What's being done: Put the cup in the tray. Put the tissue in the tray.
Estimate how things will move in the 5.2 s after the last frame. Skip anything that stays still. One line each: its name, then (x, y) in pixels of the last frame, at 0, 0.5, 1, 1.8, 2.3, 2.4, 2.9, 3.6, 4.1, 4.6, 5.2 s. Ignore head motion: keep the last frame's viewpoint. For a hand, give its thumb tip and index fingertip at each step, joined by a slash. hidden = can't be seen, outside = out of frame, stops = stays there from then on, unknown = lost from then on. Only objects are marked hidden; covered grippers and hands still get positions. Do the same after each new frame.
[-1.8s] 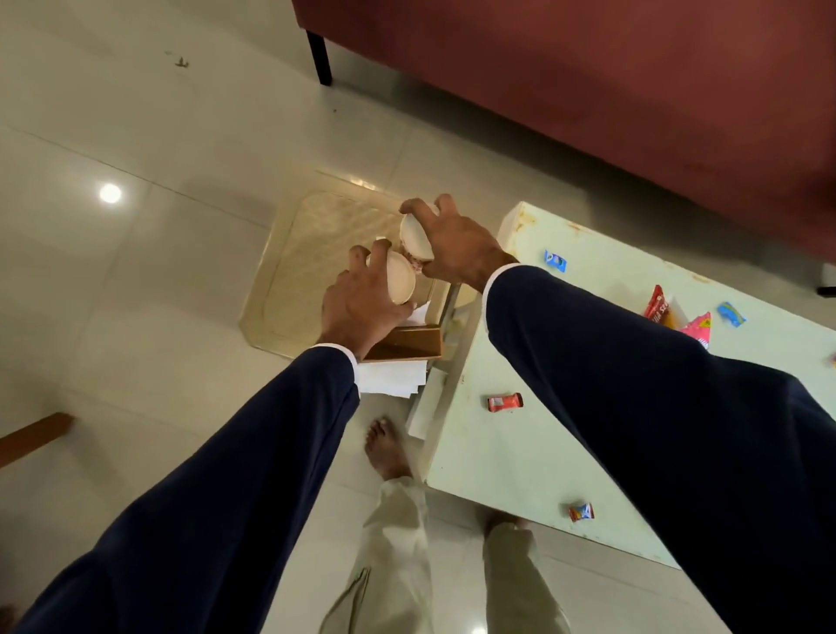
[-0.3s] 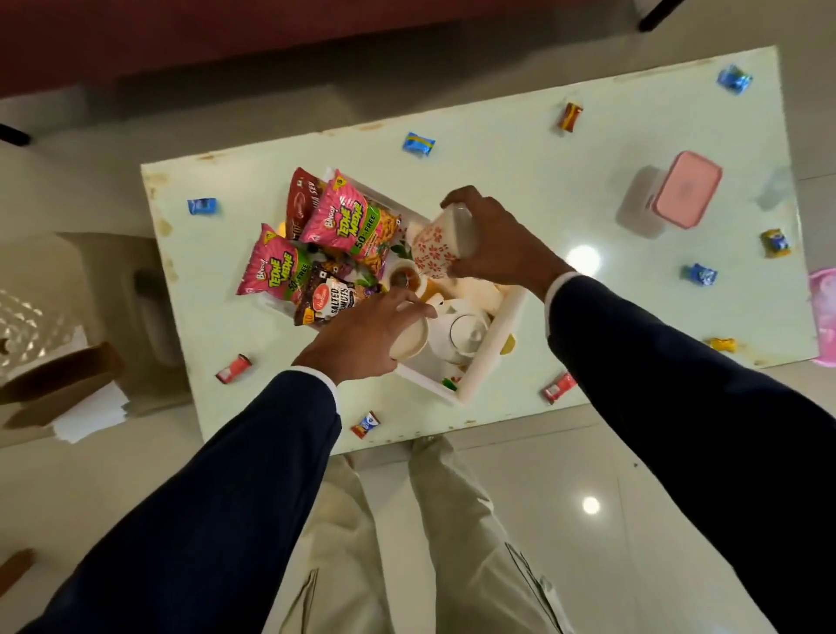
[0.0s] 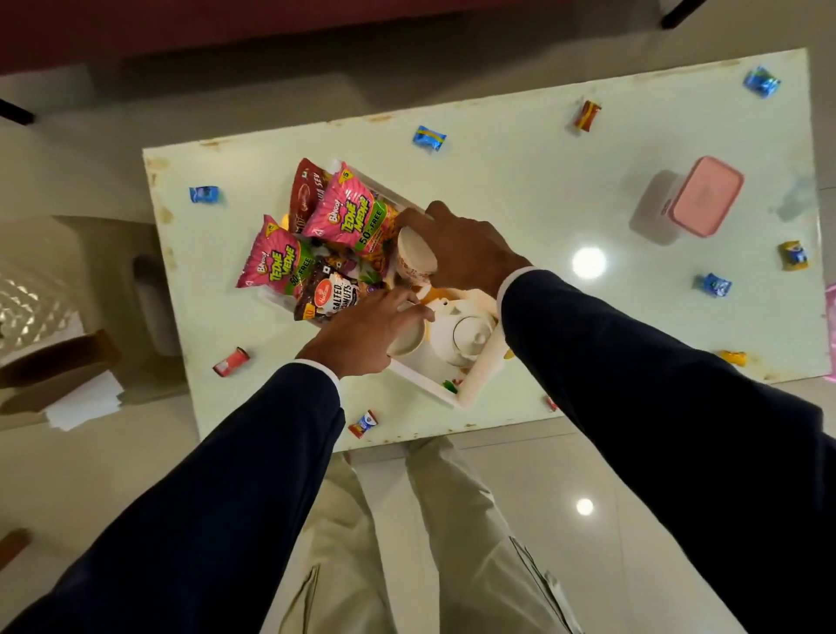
white mug with red flowers: (405, 332) (397, 321) (402, 307) stops
brown wooden tissue holder: (55, 370) (55, 370) (55, 370) (40, 378) outside outside (6, 480) (21, 456) (113, 375) (246, 340) (378, 321)
white paper tissues: (81, 396) (81, 396) (81, 396) (81, 396) (81, 396) (81, 396) (65, 376) (118, 357) (26, 344) (221, 333) (383, 302)
left hand: (381, 357)/(428, 313) (375, 351)/(411, 291) (243, 367)/(258, 329) (59, 407)/(64, 420) outside outside outside outside/(1, 444) (41, 386)/(89, 359) (199, 340)/(233, 320) (365, 326)/(374, 298)
right hand: (430, 281)/(406, 221) (424, 286)/(397, 222) (267, 318)/(247, 291) (63, 386)/(52, 355) outside outside (28, 382)/(136, 333) (100, 367)/(128, 349) (8, 358)/(17, 329) (230, 344)/(232, 325) (371, 348)/(394, 293)

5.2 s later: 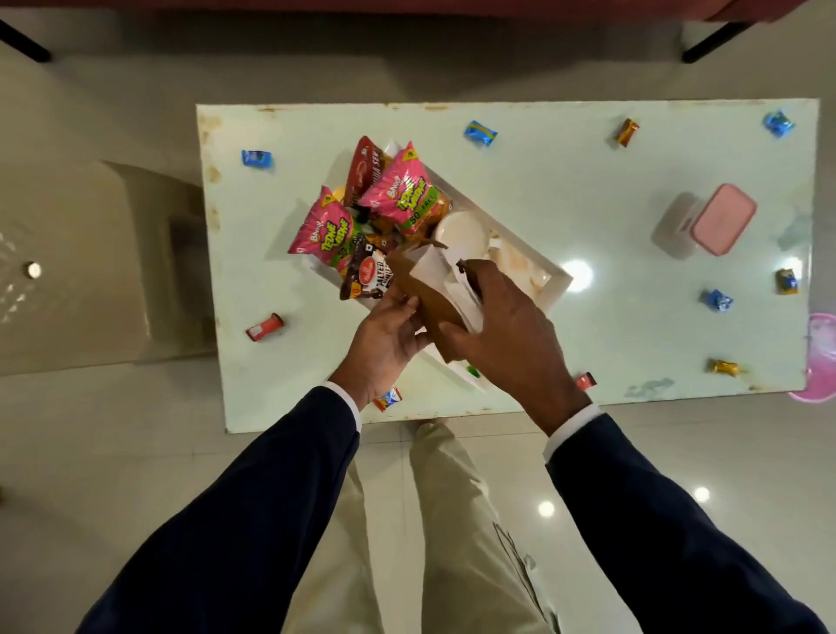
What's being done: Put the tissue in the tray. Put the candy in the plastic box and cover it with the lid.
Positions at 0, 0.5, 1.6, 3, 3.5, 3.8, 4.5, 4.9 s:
brown wooden tissue holder: (430, 298) (478, 320) (501, 256) stops
white paper tissues: (447, 278) (509, 322) (531, 247) stops
left hand: (420, 300)/(428, 276) (452, 333)/(447, 334) (335, 211)/(327, 194) (337, 243)/(323, 250) (331, 291)/(313, 279) (328, 381)/(339, 356) (390, 385)/(410, 372) (598, 372)/(619, 359)
right hand: (437, 319)/(461, 270) (535, 319)/(497, 291) (543, 307)/(537, 323) (551, 225)/(552, 236) (563, 297)/(567, 300) (462, 383)/(461, 376) (483, 383)/(474, 375) (672, 336)/(664, 329)

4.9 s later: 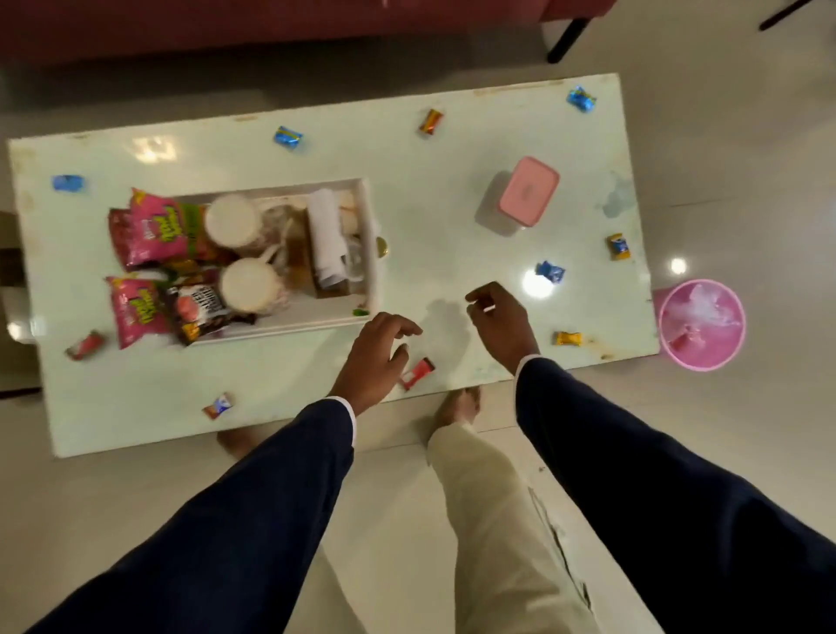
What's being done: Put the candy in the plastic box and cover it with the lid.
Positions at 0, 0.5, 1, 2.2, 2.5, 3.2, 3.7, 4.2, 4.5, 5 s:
pink plastic lid: (528, 191) (522, 191) (472, 288) (487, 301) (513, 264) (500, 229) stops
clear plastic box: (521, 197) (517, 198) (457, 288) (451, 302) (438, 301) (452, 288) (454, 277) (464, 281) stops
red wrapped candy: (417, 374) (417, 374) (417, 374) (417, 374) (417, 374) (417, 374) (417, 374) (417, 374) (417, 374) (362, 385)
left hand: (399, 351)/(417, 336) (449, 290)/(464, 279) (451, 247)/(465, 264) (444, 267)/(458, 277) (413, 262)/(446, 275) (446, 264)/(443, 273) (426, 296)/(429, 281) (403, 373)/(412, 361) (344, 409)/(353, 387) (224, 423)/(203, 389)
right hand: (475, 308)/(470, 302) (532, 214)/(534, 220) (485, 314)/(494, 312) (479, 321)/(469, 262) (523, 263)/(508, 250) (472, 288)/(467, 280) (488, 280)/(482, 262) (480, 367)/(466, 353) (421, 385)/(406, 355) (349, 391)/(356, 375)

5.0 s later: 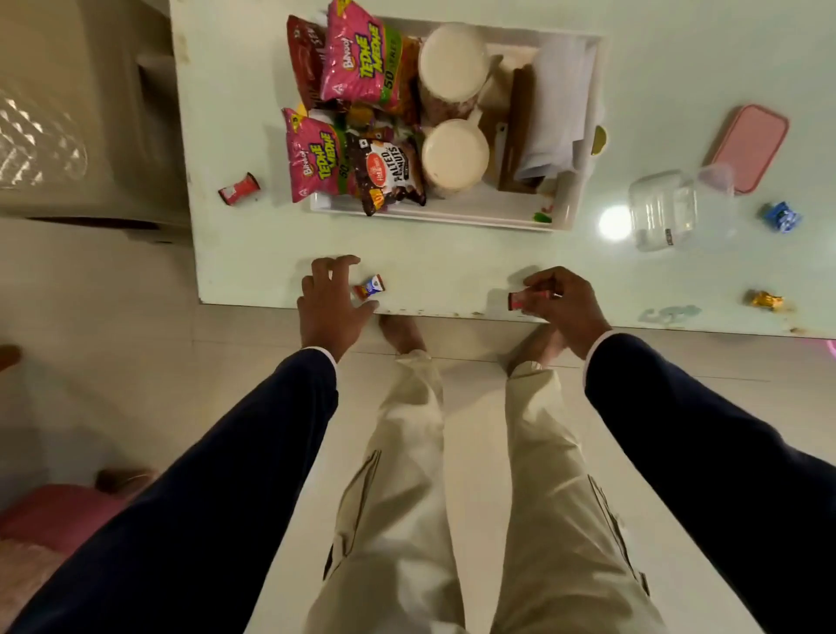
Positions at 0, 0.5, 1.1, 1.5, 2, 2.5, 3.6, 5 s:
red wrapped candy: (526, 301) (482, 297) (723, 229) (702, 205) (702, 205) (702, 205) hidden hidden
blue and brown wrapped candy: (370, 286) (403, 287) (684, 232) (689, 214) (678, 198) stops
red wrapped candy: (238, 190) (238, 190) (238, 190) (238, 190) (238, 190) (238, 190) (204, 178) (691, 213)
blue wrapped candy: outside outside outside outside outside outside (209, 52) (694, 229)
left hand: (375, 307)/(357, 267) (409, 297)/(394, 290) (689, 241)/(680, 237) (705, 216)/(692, 212) (610, 222)/(625, 205) (223, 209)/(219, 182) (204, 162)/(194, 153) (698, 117)/(723, 97)
right hand: (515, 304)/(528, 288) (472, 297)/(479, 291) (741, 229)/(758, 220) (781, 222)/(786, 209) (682, 222)/(668, 214) (303, 155)/(285, 153) (182, 66)/(179, 47) (764, 160)/(757, 150)

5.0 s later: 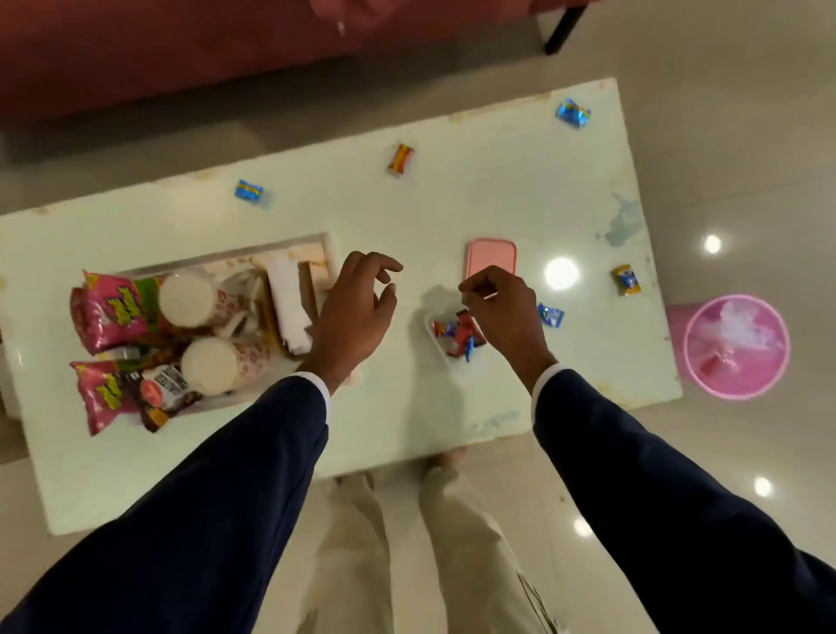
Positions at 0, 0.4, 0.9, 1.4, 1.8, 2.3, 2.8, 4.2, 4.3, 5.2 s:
light blue wrapped candy: (248, 191) (248, 191) (263, 208) (377, 290) (444, 330) hidden hidden hidden hidden hidden
brown and gold wrapped candy: (400, 159) (400, 159) (385, 195) (464, 293) (479, 338) hidden hidden hidden hidden hidden
yellow wrapped candy: (576, 389) (576, 389) (576, 389) (576, 389) (576, 389) (576, 389) (562, 393) (468, 342) stops
blue and white wrapped candy: (550, 315) (550, 315) (550, 315) (550, 315) (550, 315) (550, 315) (552, 317) (454, 353) (454, 353) hidden
left hand: (387, 290)/(399, 271) (261, 206)/(255, 176) (262, 217)/(266, 207) (392, 296)/(391, 283) (457, 339)/(448, 323) (503, 331)/(516, 335) (549, 326)/(561, 298) (442, 330)/(445, 330) (454, 325)/(458, 326) (575, 139)/(586, 119)
right hand: (473, 296)/(463, 291) (398, 176)/(397, 142) (384, 200)/(383, 196) (461, 301)/(456, 288) (476, 335)/(482, 334) (572, 395)/(592, 375) (566, 398)/(572, 388) (531, 353)/(529, 349) (564, 340)/(564, 325) (649, 277)/(635, 283)

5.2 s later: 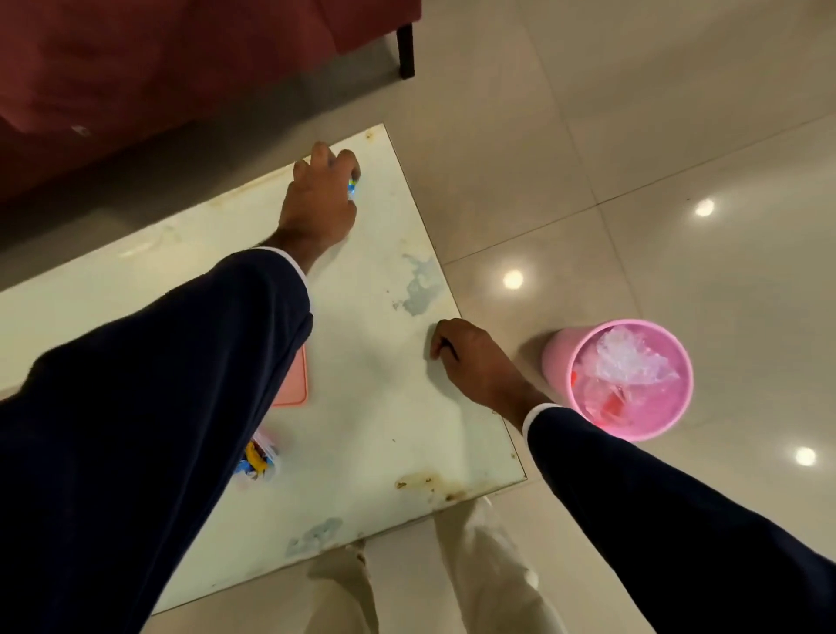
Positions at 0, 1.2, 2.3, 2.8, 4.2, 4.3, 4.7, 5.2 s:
pink plastic lid: (291, 379) (291, 379) (264, 356) (243, 473) (240, 452) (240, 452) (241, 450) (154, 433)
clear plastic box: (256, 459) (256, 459) (256, 459) (230, 446) (253, 454) (253, 453) (254, 451) (170, 433)
light blue wrapped candy: (350, 187) (215, 456) hidden hidden hidden hidden hidden hidden
left hand: (341, 203)/(350, 178) (207, 462)/(198, 443) (209, 478)/(194, 450) (217, 469)/(194, 449) (240, 477)/(184, 422) (242, 473)/(176, 424) (233, 472)/(192, 424) (146, 488)/(120, 442)
right hand: (455, 346)/(440, 355) (226, 461)/(228, 454) (259, 352)/(270, 343) (240, 472)/(231, 437) (239, 419)/(264, 414) (241, 418)/(268, 413) (241, 419)/(265, 412) (166, 408)/(186, 396)

